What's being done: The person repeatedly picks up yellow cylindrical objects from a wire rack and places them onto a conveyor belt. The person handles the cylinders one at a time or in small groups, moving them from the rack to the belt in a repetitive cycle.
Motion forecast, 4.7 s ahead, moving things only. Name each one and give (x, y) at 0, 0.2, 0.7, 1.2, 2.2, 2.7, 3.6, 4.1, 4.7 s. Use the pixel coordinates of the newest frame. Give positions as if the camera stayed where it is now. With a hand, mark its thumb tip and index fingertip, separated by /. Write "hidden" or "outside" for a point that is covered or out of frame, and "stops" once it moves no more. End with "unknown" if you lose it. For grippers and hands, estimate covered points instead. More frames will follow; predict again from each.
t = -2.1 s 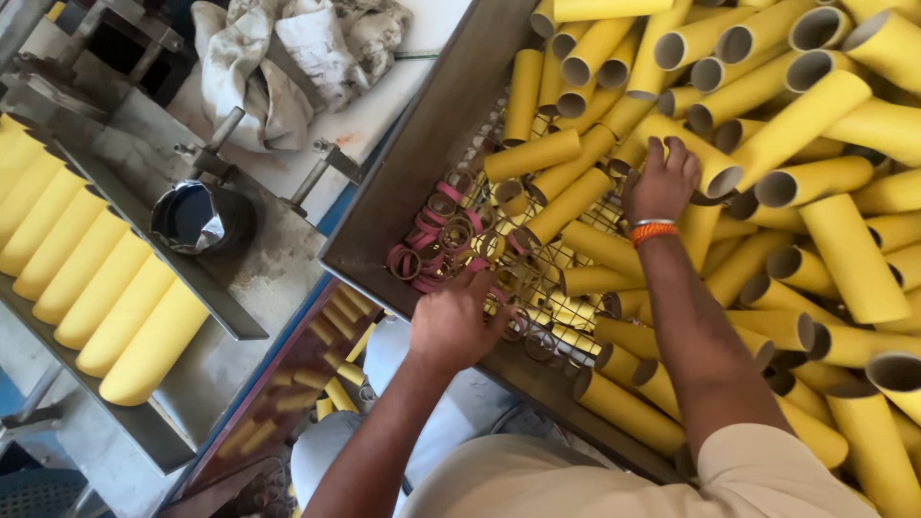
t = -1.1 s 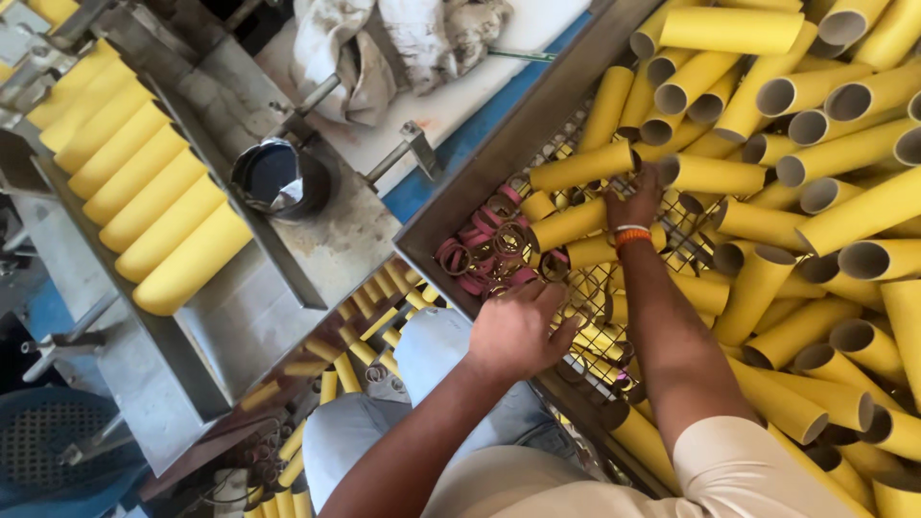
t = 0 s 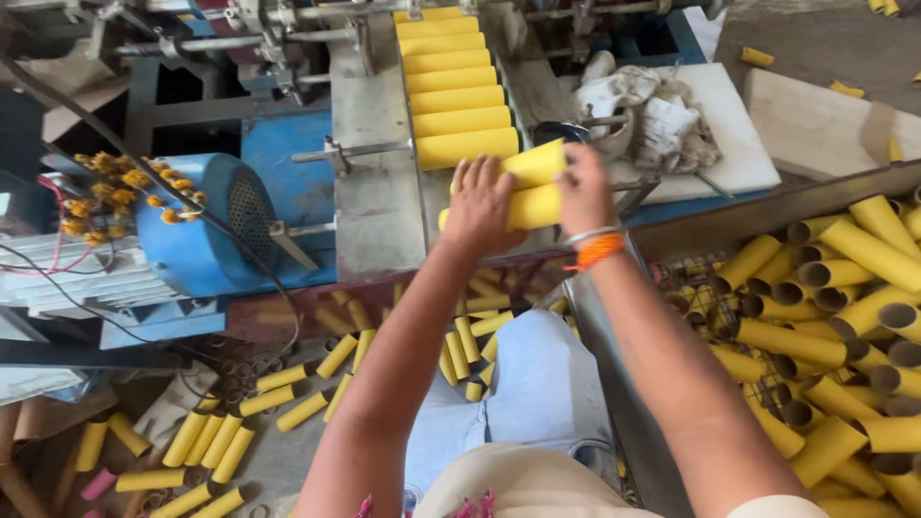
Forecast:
pair of yellow cardboard tubes: (515, 187) (475, 193) (474, 145) (474, 145) (474, 145) (474, 145) (474, 145) hidden hidden
pair of yellow cardboard tubes: hidden hidden hidden (721, 367) (686, 278) (653, 196) (472, 151) stops
left hand: (525, 233)/(512, 171) (474, 230)/(455, 178) (575, 222)/(579, 178) (718, 336)/(714, 301) (695, 339)/(687, 323) (627, 265)/(626, 193) (589, 240)/(608, 209) (707, 338)/(704, 314) (709, 336)/(705, 306)
right hand: (554, 171)/(561, 145) (525, 177)/(525, 166) (800, 342)/(808, 335) (738, 372)/(779, 369) (768, 379)/(760, 369) (725, 183)/(733, 162) (767, 324)/(771, 316) (677, 425)/(683, 391) (800, 399)/(826, 418)

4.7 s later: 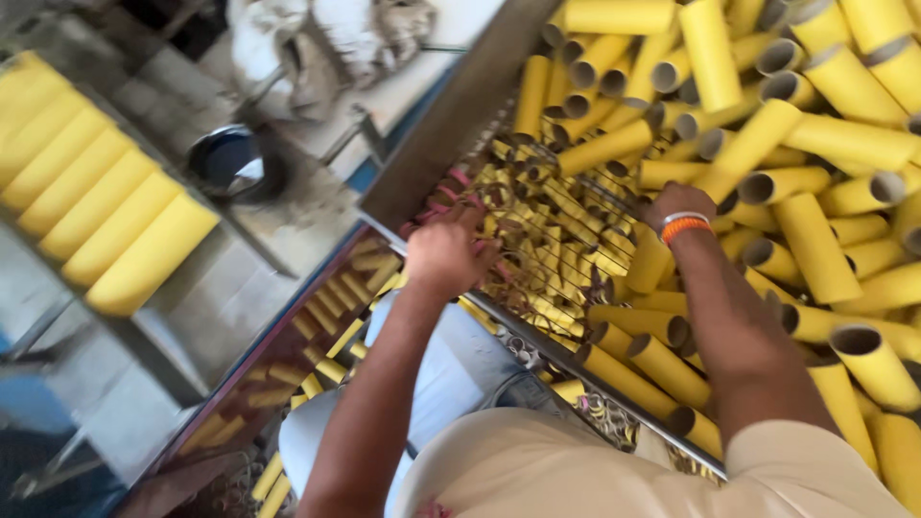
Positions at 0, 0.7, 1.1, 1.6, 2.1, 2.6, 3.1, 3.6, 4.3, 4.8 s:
pair of yellow cardboard tubes: (659, 223) (293, 230) (224, 282) (163, 271) (163, 271) (163, 271) (163, 271) (163, 271) hidden hidden
pair of yellow cardboard tubes: hidden hidden hidden hidden (712, 205) (695, 184) (542, 188) (204, 327) (223, 272) (185, 277)
left hand: (494, 246)/(476, 218) (342, 305)/(260, 255) (254, 320)/(196, 288) (412, 260)/(399, 218) (534, 279)/(522, 259) (531, 257)/(518, 246) (503, 299)/(458, 220) (258, 358)/(206, 309) (214, 275)/(167, 255) (241, 287)/(210, 258)
right hand: (628, 206)/(658, 202) (336, 191)/(326, 162) (233, 245)/(231, 225) (624, 235)/(634, 222) (656, 211)/(660, 188) (662, 199)/(663, 177) (630, 154)/(624, 144) (271, 265)/(251, 258) (471, 202)/(468, 187) (563, 210)/(561, 195)

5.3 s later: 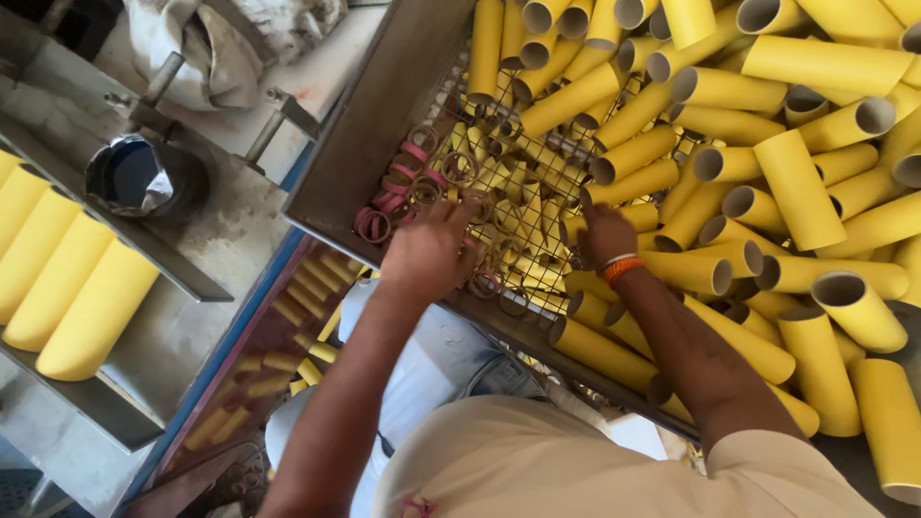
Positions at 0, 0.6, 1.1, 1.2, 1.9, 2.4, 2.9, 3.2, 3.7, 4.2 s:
pair of yellow cardboard tubes: (633, 168) (547, 162) (423, 152) (315, 196) (151, 291) (169, 280) (66, 288) stops
left hand: (476, 247)/(473, 214) (459, 245)/(451, 223) (362, 325)/(281, 256) (284, 365)/(151, 309) (158, 360)/(85, 336) (183, 350)/(111, 326) (442, 252)/(427, 210) (462, 252)/(445, 231) (448, 246)/(431, 235) (421, 251)/(401, 217)
right hand: (579, 232)/(583, 194) (627, 166)/(636, 165) (488, 125)/(481, 107) (360, 152)/(349, 144) (145, 272)/(109, 280) (361, 172)/(347, 158) (562, 234)/(567, 211) (566, 222)/(563, 217) (526, 168)/(536, 162) (545, 113)/(527, 104)

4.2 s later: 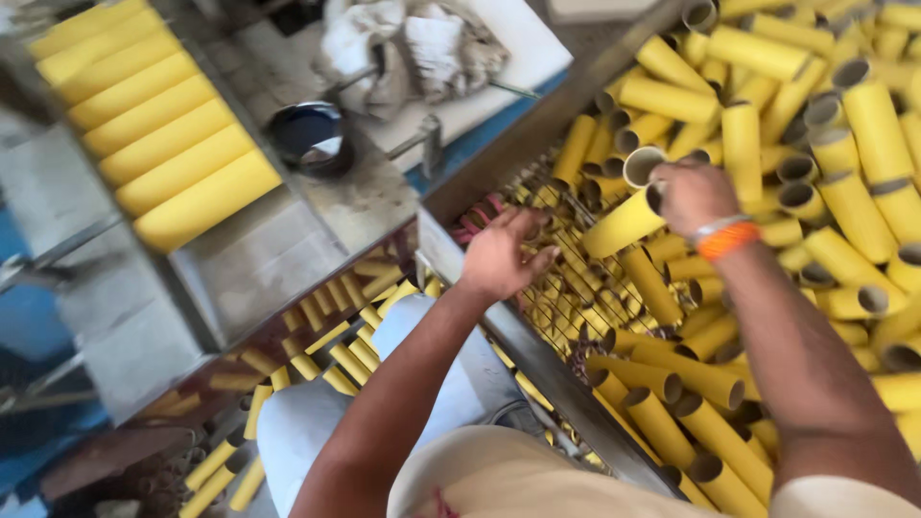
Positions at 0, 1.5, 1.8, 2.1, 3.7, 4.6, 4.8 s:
pair of yellow cardboard tubes: (630, 209) (204, 195) (204, 195) (204, 195) (204, 195) (204, 195) hidden
pair of yellow cardboard tubes: hidden hidden hidden (662, 290) (601, 242) (257, 224) (216, 198)
left hand: (557, 250)/(548, 219) (462, 251)/(454, 187) (535, 282)/(528, 239) (536, 282)/(532, 245) (547, 274)/(540, 232) (272, 270)/(233, 219) (309, 169)/(265, 121)
right hand: (666, 189)/(652, 178) (662, 308)/(668, 296) (666, 321)/(704, 308) (662, 295)/(689, 291) (650, 220)/(654, 206) (315, 238)/(314, 234) (315, 368)/(308, 366)

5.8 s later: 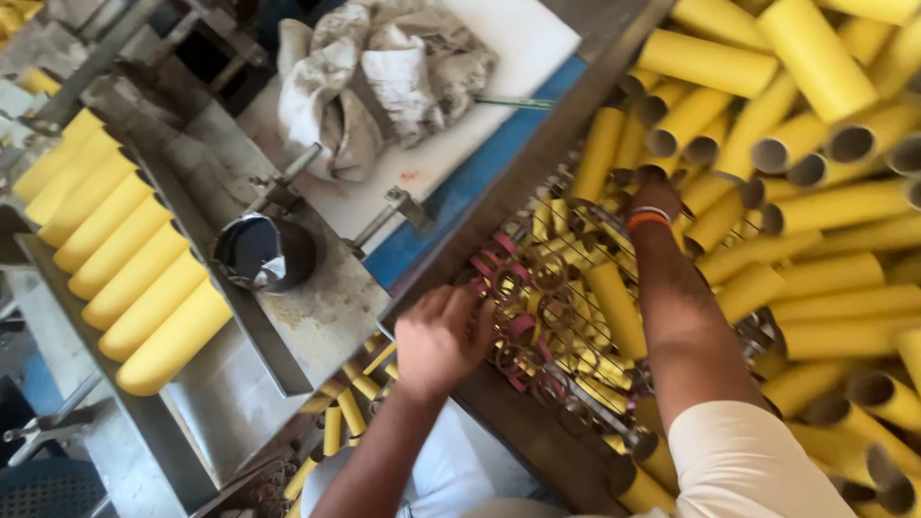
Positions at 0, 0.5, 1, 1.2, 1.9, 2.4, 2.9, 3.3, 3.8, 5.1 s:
pair of yellow cardboard tubes: hidden (579, 257) (440, 430) (266, 385) (235, 339) (143, 353) (143, 353) (143, 353) (143, 353) hidden
pair of yellow cardboard tubes: hidden hidden hidden hidden hidden (631, 411) (610, 409) (598, 320) (213, 407) (160, 331)
left hand: (489, 297)/(476, 297) (484, 298)/(468, 294) (388, 513)/(301, 417) (286, 487)/(163, 415) (290, 368)/(245, 312) (530, 408)/(522, 365) (530, 389)/(519, 352) (436, 487)/(400, 432) (269, 440)/(168, 395) (540, 425)/(534, 392)
right hand: (618, 194)/(650, 169) (599, 302)/(596, 279) (574, 322)/(562, 298) (344, 335)/(323, 314) (715, 356)/(723, 330) (621, 355)/(603, 313) (582, 374)/(566, 358) (669, 304)/(663, 287) (240, 335)/(229, 326) (635, 407)/(656, 386)

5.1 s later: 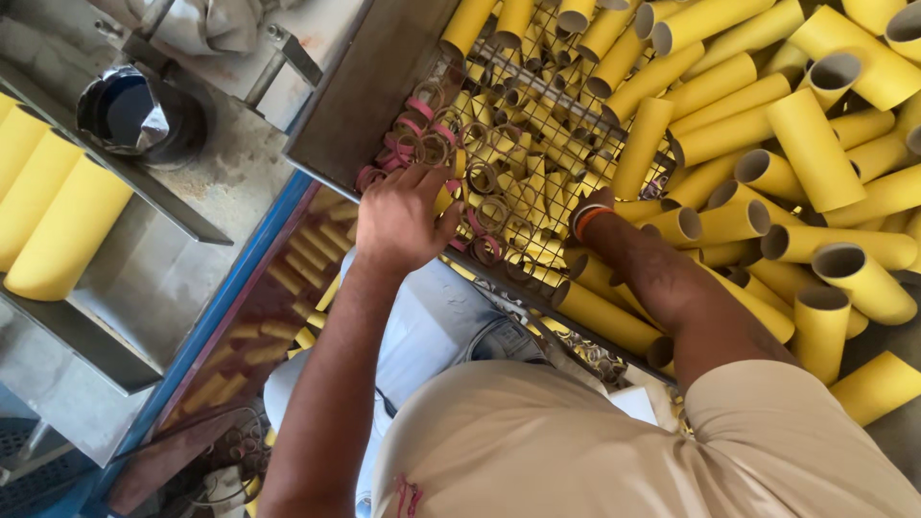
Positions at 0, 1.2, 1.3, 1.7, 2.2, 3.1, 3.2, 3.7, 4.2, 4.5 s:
yellow cardboard tube: hidden (164, 238) (126, 242) (95, 237) (95, 237) hidden hidden hidden hidden hidden
yellow cardboard tube: hidden (309, 224) (263, 234) (192, 229) (143, 266) (61, 230) stops
pair of yellow cardboard tubes: hidden hidden hidden hidden hidden (724, 215) (724, 215) (682, 217) outside (16, 352)
left hand: (456, 207)/(444, 175) (156, 285)/(96, 236) (134, 290)/(71, 249) (161, 285)/(85, 252) (175, 280)/(87, 249) (451, 221)/(439, 207) (451, 224)/(437, 209) (455, 234)/(441, 217) (267, 281)/(123, 232) (175, 301)/(100, 271)
right hand: (566, 245)/(584, 225) (231, 279)/(222, 124) (179, 278)/(173, 155) (142, 270)/(120, 202) (530, 144)/(537, 107) (569, 180)/(566, 148) (597, 153)/(592, 124) (714, 187)/(733, 166) (298, 94)/(276, 29) (112, 229)/(95, 220)

